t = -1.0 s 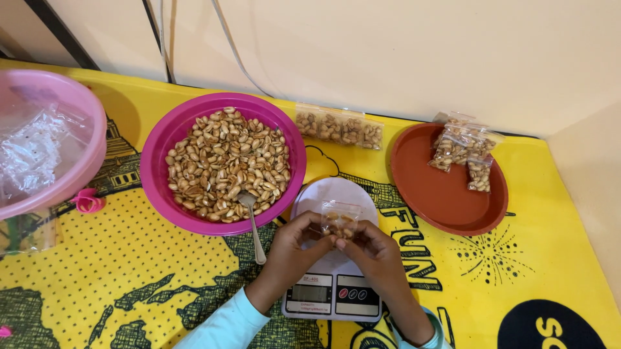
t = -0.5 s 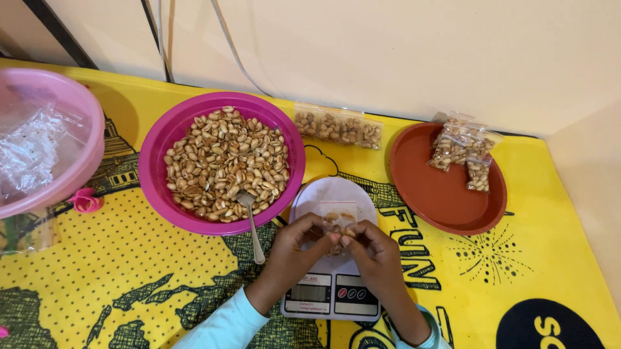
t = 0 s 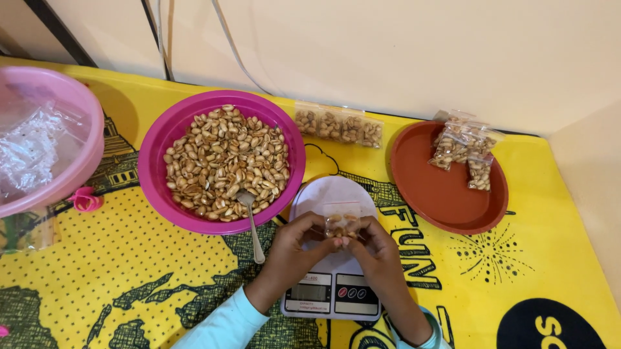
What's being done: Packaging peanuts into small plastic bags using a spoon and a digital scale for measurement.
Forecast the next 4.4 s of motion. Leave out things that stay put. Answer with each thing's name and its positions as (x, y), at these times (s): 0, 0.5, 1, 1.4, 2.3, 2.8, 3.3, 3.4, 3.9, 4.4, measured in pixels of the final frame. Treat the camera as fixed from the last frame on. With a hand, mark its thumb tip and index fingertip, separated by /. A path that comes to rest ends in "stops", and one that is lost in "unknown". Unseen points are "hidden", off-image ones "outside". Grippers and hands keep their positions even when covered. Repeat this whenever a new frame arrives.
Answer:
small clear zip bag of peanuts: (342, 223) (333, 219) (336, 216) (332, 216) (336, 225) (334, 212) stops
left hand: (342, 243)/(334, 234) (333, 235)/(323, 221) (337, 239)/(331, 217) (335, 236)/(329, 215) (333, 236)/(331, 217) (336, 238)/(328, 205) (337, 238)/(334, 209) (339, 239)/(334, 209) (334, 234)/(329, 213) (333, 234)/(329, 220)
right hand: (345, 239)/(349, 236) (343, 238)/(352, 216) (348, 237)/(361, 213) (344, 240)/(358, 215) (346, 234)/(351, 222) (343, 238)/(351, 217) (343, 238)/(351, 217) (343, 239)/(350, 217) (342, 238)/(348, 218) (340, 241)/(349, 222)

